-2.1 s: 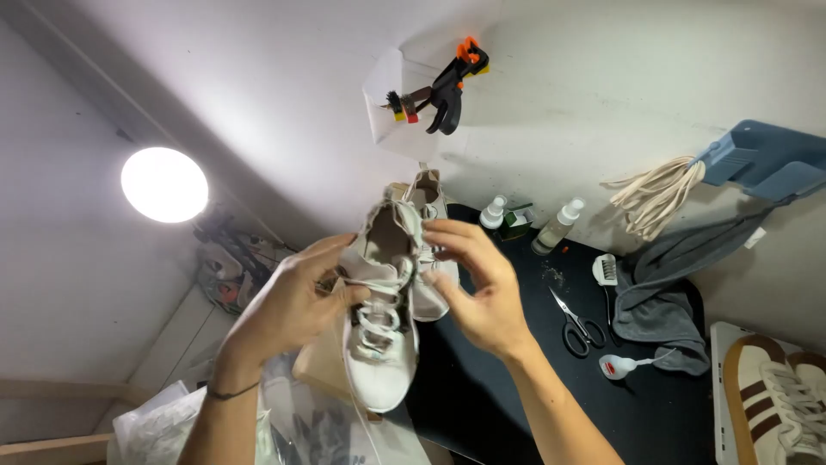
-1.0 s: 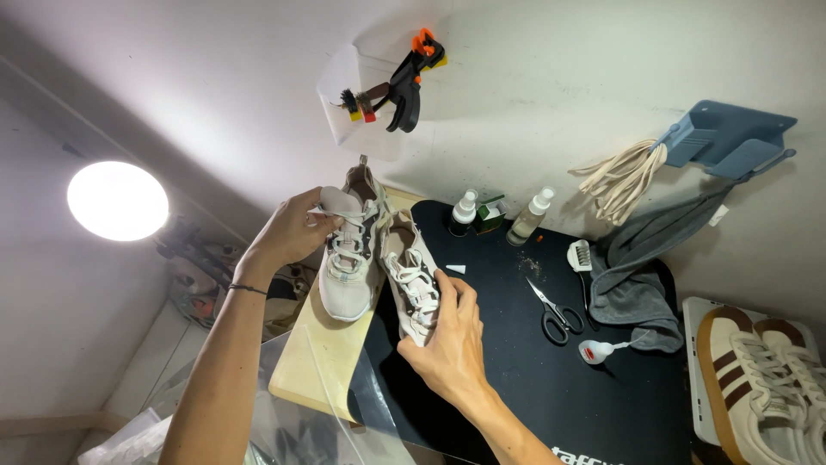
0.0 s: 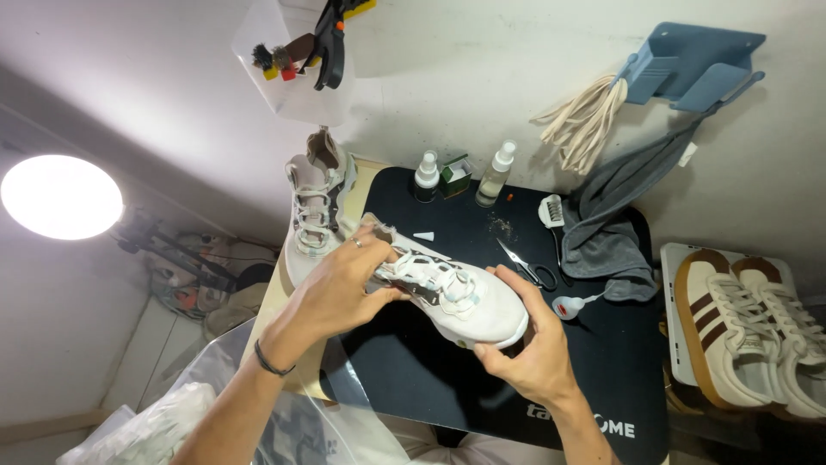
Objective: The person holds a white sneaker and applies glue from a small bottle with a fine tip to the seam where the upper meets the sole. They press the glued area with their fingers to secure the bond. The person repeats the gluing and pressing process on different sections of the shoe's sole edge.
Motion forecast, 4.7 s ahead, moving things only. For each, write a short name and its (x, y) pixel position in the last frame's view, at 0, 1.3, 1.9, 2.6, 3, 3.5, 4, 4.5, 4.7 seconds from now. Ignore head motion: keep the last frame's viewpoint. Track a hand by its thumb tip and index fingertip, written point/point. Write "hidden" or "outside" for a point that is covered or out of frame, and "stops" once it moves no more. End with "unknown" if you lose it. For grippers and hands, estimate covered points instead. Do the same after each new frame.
white sneaker: (439, 287) (485, 309) (498, 299) (480, 303) (480, 301) (482, 304) (478, 302) (453, 280) (469, 283)
left hand: (402, 291)/(388, 274) (529, 253)/(492, 217) (479, 216)/(501, 197) (472, 247)/(487, 263) (471, 212)/(489, 237) (476, 220)/(474, 254) (473, 242)/(483, 229) (462, 214)/(480, 218) (464, 213)/(456, 231)
right hand: (475, 345)/(498, 269) (532, 227)/(476, 224) (520, 228)/(490, 248) (518, 240)/(517, 235) (484, 249)/(504, 212) (477, 254)/(501, 226) (506, 240)/(506, 226) (514, 247)/(499, 224) (521, 243)/(502, 235)

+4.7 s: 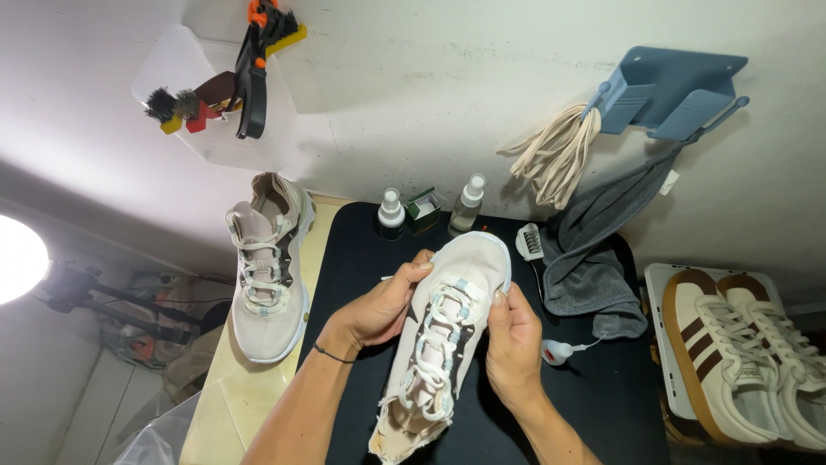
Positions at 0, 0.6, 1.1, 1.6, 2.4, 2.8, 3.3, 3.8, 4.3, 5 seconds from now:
white sneaker: (441, 342) (429, 365) (427, 360) (427, 359) (432, 360) (430, 366) (428, 361) (431, 356) (434, 366) (443, 367)
left hand: (430, 261)/(423, 281) (474, 299)/(448, 277) (448, 285)/(439, 269) (446, 297)/(437, 269) (469, 335)/(422, 228) (454, 337)/(428, 232) (443, 335)/(430, 221) (448, 330)/(429, 219) (455, 345)/(408, 225) (459, 343)/(430, 227)
right hand: (496, 292)/(475, 282) (460, 308)/(449, 306) (452, 317)/(436, 291) (463, 309)/(442, 289) (454, 319)/(453, 278) (459, 319)/(455, 280) (461, 315)/(452, 280) (445, 337)/(439, 285) (451, 338)/(440, 299) (466, 322)/(459, 290)

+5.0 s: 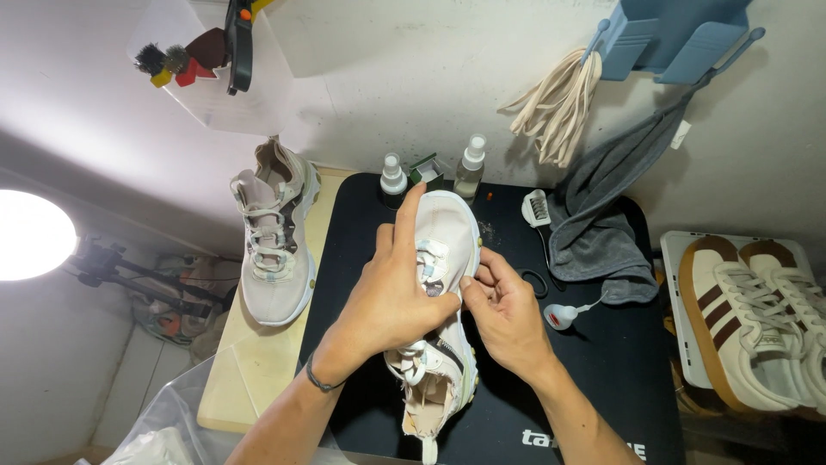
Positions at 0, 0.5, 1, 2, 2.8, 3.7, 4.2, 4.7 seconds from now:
white sneaker: (439, 323) (441, 324) (438, 323) (435, 338) (420, 333) (419, 318) (424, 322) (429, 322)
small glue bottle with fine tip: (560, 315) (560, 315) (560, 315) (560, 315) (546, 335) (559, 356) (577, 356) (557, 357)
left hand: (452, 295)/(424, 183) (462, 291)/(426, 184) (449, 293)/(422, 184) (443, 311)/(423, 190) (424, 308)/(403, 192) (416, 300)/(383, 184) (429, 295)/(393, 180) (435, 292)/(401, 180)
right hand: (463, 281)/(457, 250) (461, 293)/(461, 243) (460, 287)/(455, 247) (487, 347)/(484, 315) (533, 342)/(541, 334) (548, 363)/(560, 351) (568, 365)/(574, 350) (548, 366)/(564, 346)

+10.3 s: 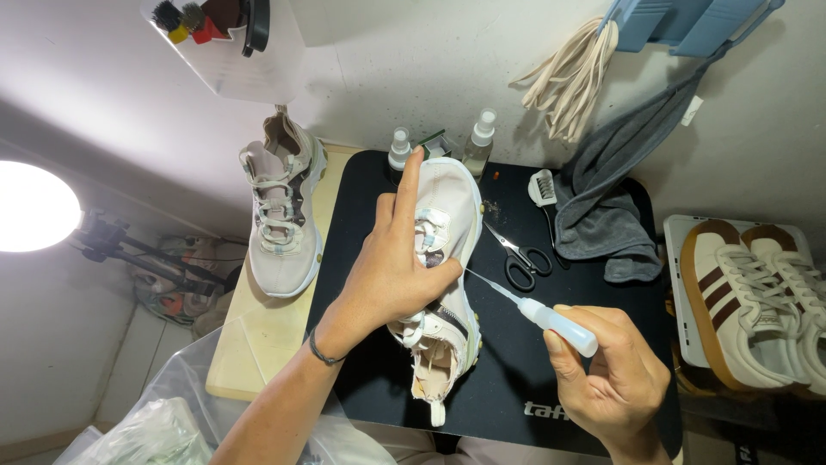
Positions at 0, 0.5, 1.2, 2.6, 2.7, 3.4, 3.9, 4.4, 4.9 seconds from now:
small glue bottle with fine tip: (559, 327) (557, 334) (559, 299) (565, 306) stops
left hand: (454, 263)/(420, 149) (453, 263)/(420, 149) (436, 268)/(406, 148) (440, 269)/(408, 158) (442, 267)/(411, 156) (452, 248)/(425, 155) (454, 255)/(416, 155) (461, 258)/(423, 154) (466, 257)/(427, 155)
right hand: (550, 332)/(561, 320) (548, 342)/(560, 326) (551, 308)/(572, 306) (454, 282)/(454, 271) (455, 278)/(454, 269) (466, 268)/(471, 255) (453, 280)/(472, 265) (462, 279)/(479, 273) (471, 280)/(483, 277)

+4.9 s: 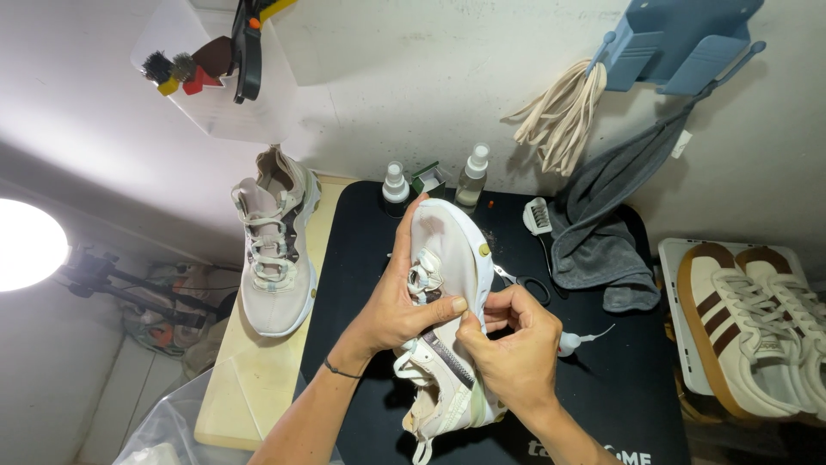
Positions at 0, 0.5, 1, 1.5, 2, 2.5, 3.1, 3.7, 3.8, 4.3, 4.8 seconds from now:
white sneaker: (448, 323) (448, 325) (435, 331) (433, 339) (443, 328) (450, 329) (449, 330) (435, 328) (432, 331) (429, 339) (429, 339)
left hand: (465, 300)/(421, 193) (465, 302)/(425, 198) (449, 301)/(437, 218) (449, 303)/(456, 246) (458, 301)/(440, 231) (465, 303)/(438, 220) (465, 305)/(442, 223) (449, 302)/(438, 230) (449, 301)/(443, 236) (446, 300)/(455, 252) (450, 297)/(463, 264)
right hand: (470, 317)/(482, 314) (465, 318)/(481, 318) (466, 318)/(470, 318) (464, 320)/(475, 317) (455, 326)/(474, 312) (465, 317)/(479, 320) (468, 318)/(481, 327) (475, 312)/(468, 328) (465, 320)/(467, 318) stops

